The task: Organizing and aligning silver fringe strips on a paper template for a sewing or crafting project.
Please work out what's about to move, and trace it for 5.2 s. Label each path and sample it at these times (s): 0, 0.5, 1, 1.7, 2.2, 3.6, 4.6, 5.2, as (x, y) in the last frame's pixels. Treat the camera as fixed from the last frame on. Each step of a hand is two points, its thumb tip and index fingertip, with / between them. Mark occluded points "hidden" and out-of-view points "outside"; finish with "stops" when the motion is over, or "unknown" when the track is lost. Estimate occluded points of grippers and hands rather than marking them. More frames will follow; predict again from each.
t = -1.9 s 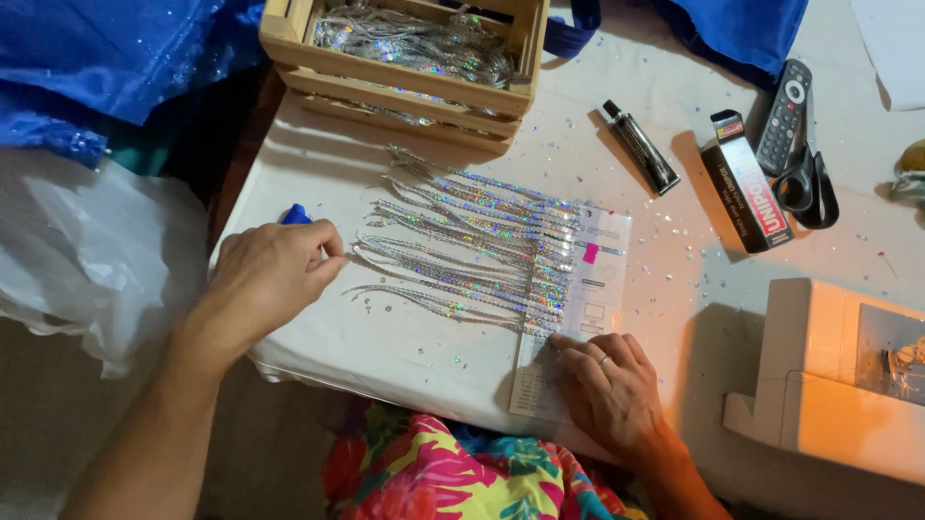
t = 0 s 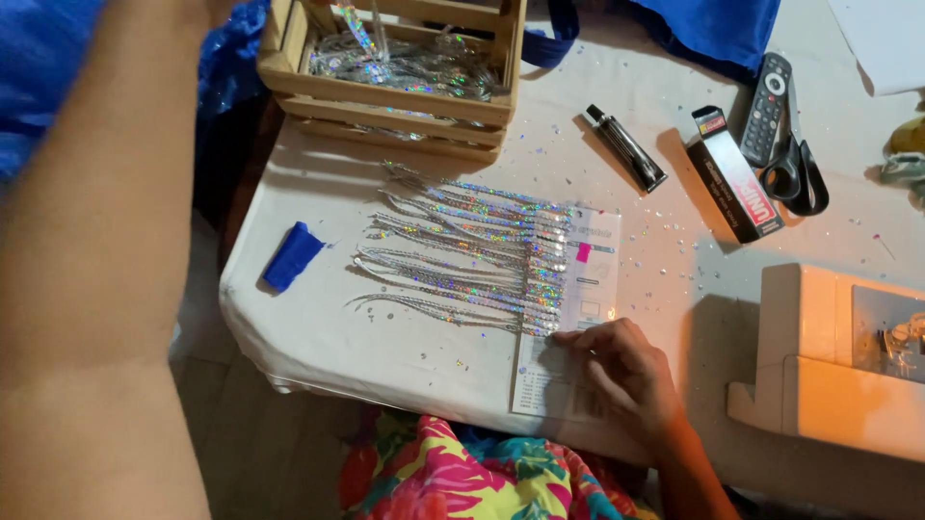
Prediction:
silver sequin strip: hidden hidden hidden (508, 343) (506, 352) (548, 333) stops
right hand: (588, 357)/(581, 351) (586, 357)/(603, 351) (598, 357)/(627, 346) (539, 367)/(574, 360) (538, 356)/(575, 358) (564, 342)/(573, 357) (572, 354)/(567, 350) (578, 357)/(565, 351)

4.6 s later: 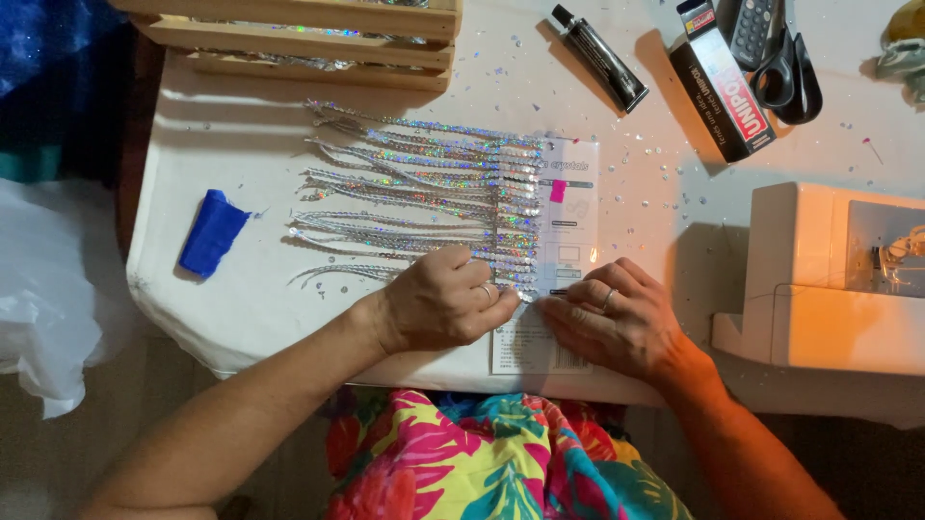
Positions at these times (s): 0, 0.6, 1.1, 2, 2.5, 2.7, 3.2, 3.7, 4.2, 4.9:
silver sequin strip: (523, 296) (526, 297) (520, 289) (415, 296) (402, 284) stops
silver sequin strip: hidden hidden hidden hidden hidden hidden hidden hidden outside (492, 326)
left hand: (510, 290)/(506, 298) (510, 294)/(514, 298) (512, 296)/(513, 296) (346, 294)/(311, 319) (282, 228)/(243, 246) outside/(298, 7) outside outside outside (501, 337)/(496, 342)
right hand: (551, 311)/(546, 309) (558, 314)/(543, 309) (553, 311)/(532, 299) stops

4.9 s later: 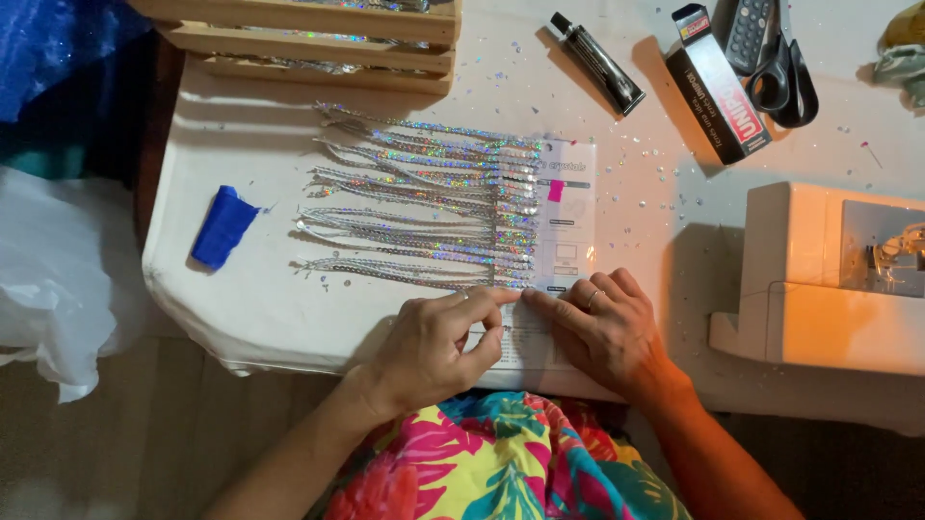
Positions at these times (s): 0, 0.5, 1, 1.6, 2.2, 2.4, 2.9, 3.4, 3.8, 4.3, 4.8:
silver sequin strip: (488, 321) (496, 322) (514, 327) (523, 308) (526, 299) (528, 299) (526, 293) (525, 294) (523, 296) (521, 293) (515, 292)
left hand: (497, 331)/(492, 336) (499, 326)/(497, 336) (500, 322)/(506, 329) (513, 316)/(516, 316) (510, 300)/(502, 309) (511, 299)/(500, 311) (515, 292)/(504, 306) (514, 300)/(505, 313) (514, 301)/(505, 311) (512, 300)/(503, 311) (506, 302)/(495, 307)
right hand: (558, 310)/(526, 292) (572, 308)/(552, 295) (532, 340)/(570, 320) (539, 323)/(561, 317) (539, 317)/(560, 303) (548, 313)/(573, 300) (546, 320)/(568, 311) (537, 306)/(560, 328) (545, 303)/(562, 336) (546, 306)/(558, 339) (536, 326)/(539, 332)

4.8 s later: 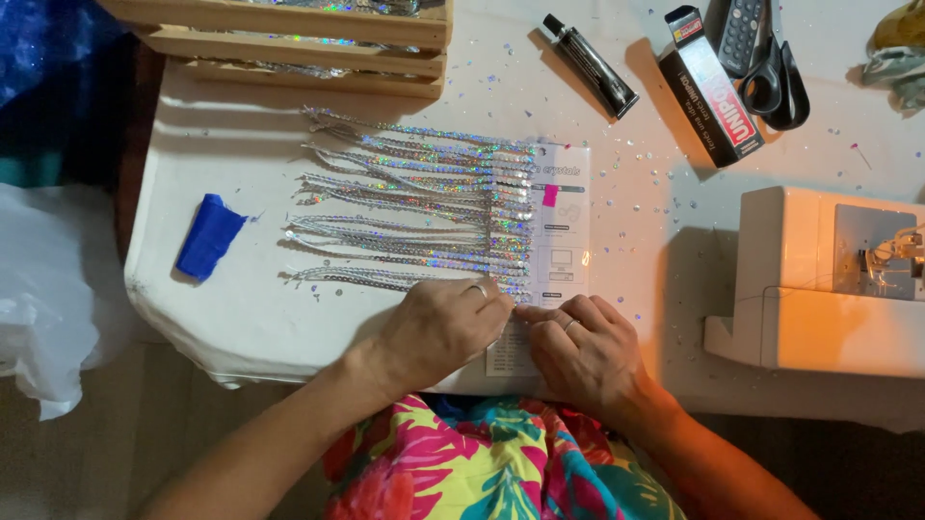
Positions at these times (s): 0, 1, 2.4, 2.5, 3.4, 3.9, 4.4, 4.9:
silver sequin strip: (515, 300) (390, 304) (398, 310) stops
silver sequin strip: hidden hidden hidden hidden hidden outside (415, 356) (427, 352)
left hand: (505, 311)/(494, 317) (325, 294)/(326, 292) outside outside outside outside (402, 333)/(413, 325) (401, 314)/(413, 308)
right hand: (536, 336)/(539, 341) (526, 339)/(530, 342) (529, 346)/(527, 324) (532, 340)/(527, 326) (537, 340)/(532, 328) (529, 371)/(549, 345) (565, 342)/(569, 342) (458, 397)/(507, 401)

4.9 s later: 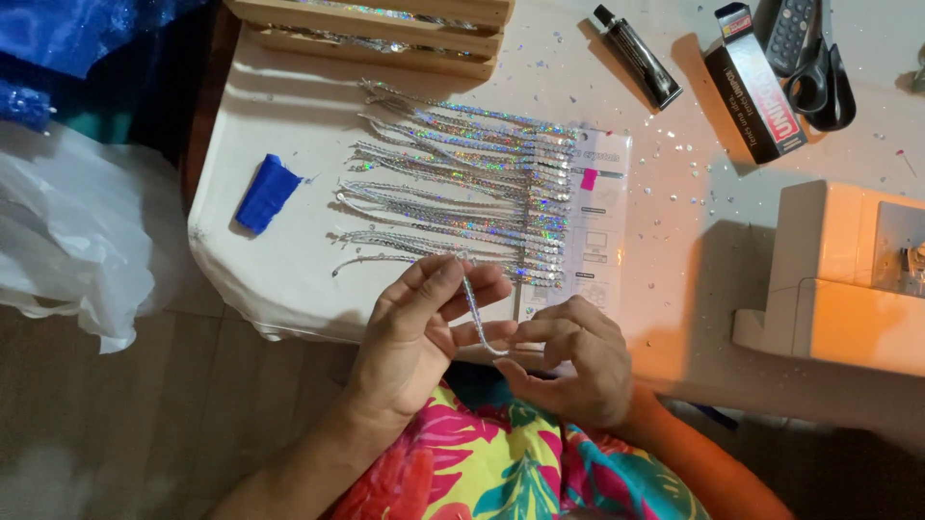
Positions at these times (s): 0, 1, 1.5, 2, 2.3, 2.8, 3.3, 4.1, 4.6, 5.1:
silver sequin strip: (474, 311) (446, 311) (455, 308) (424, 304) (424, 304) (424, 303) (425, 303) (425, 302) (414, 301) (486, 296)
left hand: (454, 271)/(463, 269) (399, 313)/(394, 301) (439, 297)/(438, 288) (544, 320)/(541, 314) (539, 322)/(549, 305) (539, 320)/(547, 302) (543, 320)/(543, 305) (540, 325)/(547, 305) (523, 307)/(532, 296) (479, 293)/(480, 290)
right hand: (498, 358)/(548, 363) (563, 334)/(600, 329) (567, 317)/(604, 310) (568, 312)/(596, 301) (564, 312)/(595, 301) (584, 315)/(619, 316) (574, 311)/(591, 354) (575, 315)/(583, 343) (570, 330)/(577, 343) (567, 348)/(568, 337)

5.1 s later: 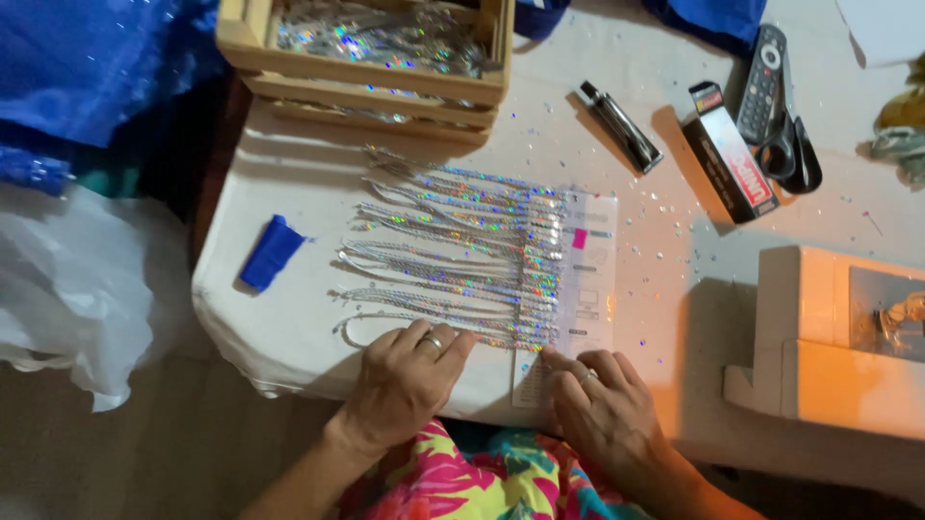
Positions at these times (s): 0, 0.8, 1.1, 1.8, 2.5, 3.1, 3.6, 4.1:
silver sequin strip: (477, 339) (430, 346) stops
silver sequin strip: hidden hidden hidden hidden hidden (448, 45) outside outside
left hand: (470, 340)/(471, 337) (423, 68)/(424, 64) (439, 77)/(429, 54) (438, 69)/(433, 61) (444, 73)/(443, 63) (445, 46)/(449, 44) outside outside
right hand: (556, 392)/(556, 381) (544, 392)/(550, 358) (551, 387)/(549, 353) (569, 385)/(553, 354) (611, 380)/(600, 371) (603, 377)/(602, 370) stops

